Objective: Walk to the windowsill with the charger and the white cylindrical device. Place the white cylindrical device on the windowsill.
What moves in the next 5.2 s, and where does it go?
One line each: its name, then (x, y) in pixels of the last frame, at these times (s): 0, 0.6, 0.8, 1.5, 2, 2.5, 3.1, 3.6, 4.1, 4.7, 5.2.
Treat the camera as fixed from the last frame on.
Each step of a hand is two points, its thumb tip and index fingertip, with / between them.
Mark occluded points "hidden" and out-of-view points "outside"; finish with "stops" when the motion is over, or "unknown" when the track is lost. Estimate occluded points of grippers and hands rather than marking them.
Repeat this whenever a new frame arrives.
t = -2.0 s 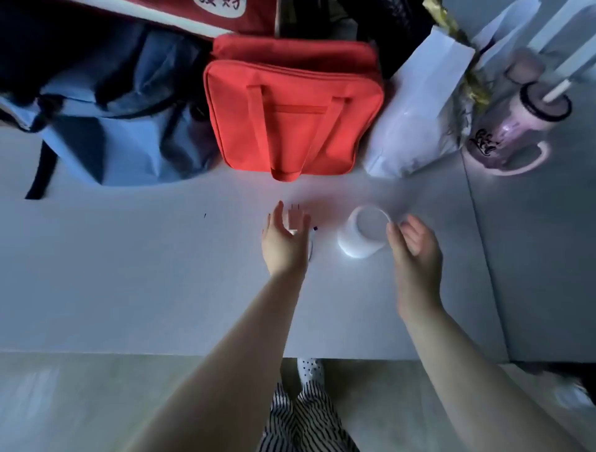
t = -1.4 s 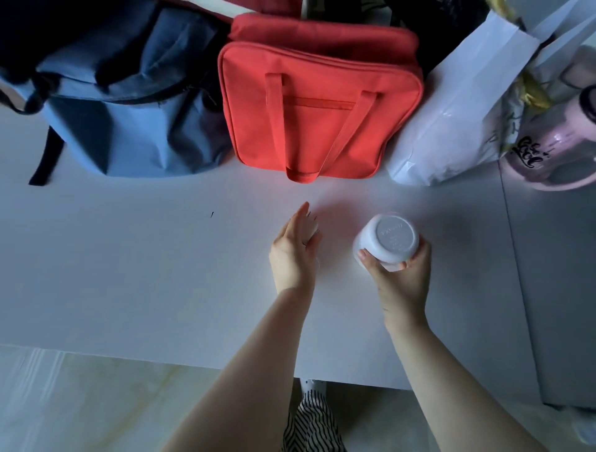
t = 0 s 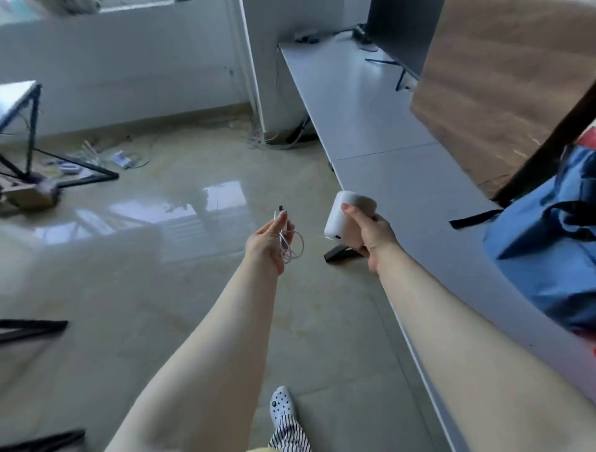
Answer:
white cylindrical device: (348, 218) (261, 156) (247, 140) (209, 85) (178, 52) (164, 39) (158, 20) (147, 11) (142, 2) outside outside
white charger with cable: (287, 240) (214, 184) (206, 166) (178, 105) (150, 66) (138, 51) (135, 29) (127, 16) (124, 8) outside outside
left hand: (287, 215)/(286, 220) (212, 163)/(212, 167) (203, 146)/(204, 152) (174, 91)/(174, 94) (147, 54)/(148, 58) (135, 40)/(135, 43) (133, 20)/(133, 22) (125, 8)/(127, 12) (122, 0)/(123, 4) outside outside
right hand: (344, 205)/(351, 209) (254, 144)/(267, 151) (240, 129)/(253, 137) (200, 74)/(213, 85) (169, 41)/(184, 53) (156, 30)/(168, 40) (151, 12)/(160, 21) (140, 3)/(151, 13) outside/(144, 3) outside outside

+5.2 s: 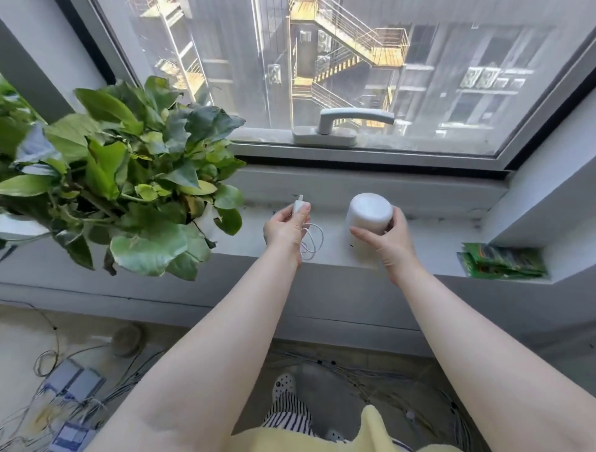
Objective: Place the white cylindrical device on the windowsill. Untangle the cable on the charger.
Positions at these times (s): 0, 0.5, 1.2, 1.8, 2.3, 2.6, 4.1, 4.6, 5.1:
white charger with cable: (305, 228) (295, 217) (290, 207) (275, 196) (286, 191) (287, 190) (277, 187) stops
left hand: (308, 205)/(299, 207) (307, 202)/(298, 202) (297, 201)/(301, 199) (277, 184)/(273, 185) (292, 180)/(290, 182) (297, 181)/(289, 177) (279, 181)/(293, 177) (274, 183)/(271, 177) (277, 188)/(281, 187)
right hand: (350, 230)/(374, 208) (345, 238)/(373, 205) (300, 222)/(302, 222) (325, 211)/(314, 221) (314, 200)/(298, 213) (291, 217)/(299, 224) (306, 210)/(298, 213) (323, 205)/(318, 208) (321, 206)/(317, 208)

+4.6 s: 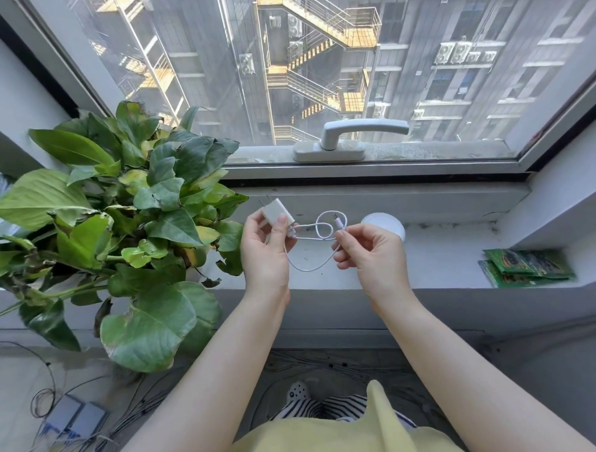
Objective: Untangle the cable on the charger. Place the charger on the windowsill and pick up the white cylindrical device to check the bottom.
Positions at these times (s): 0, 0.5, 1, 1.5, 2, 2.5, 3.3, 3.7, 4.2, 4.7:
white cylindrical device: (383, 229) (383, 229) (383, 229) (383, 229) (383, 229) (383, 229) (381, 236) (370, 246) (371, 234) (375, 244)
white charger with cable: (300, 231) (299, 231) (298, 241) (301, 239) (302, 242) (318, 229) stops
left hand: (282, 214)/(278, 207) (284, 216)/(288, 215) (289, 235)/(296, 229) (296, 236)/(290, 233) (300, 240)/(289, 239) (315, 221)/(303, 216) (381, 260)/(368, 221) (369, 233)/(356, 240) (349, 215)/(363, 248) (382, 229)/(358, 220)
right hand: (339, 234)/(335, 238) (338, 235)/(334, 239) (327, 251)/(321, 255) (327, 250)/(320, 253) (328, 253)/(328, 241) (329, 232)/(328, 219) (381, 258)/(388, 222) (375, 231)/(373, 234) (380, 255)/(370, 217) (381, 242)/(368, 222)

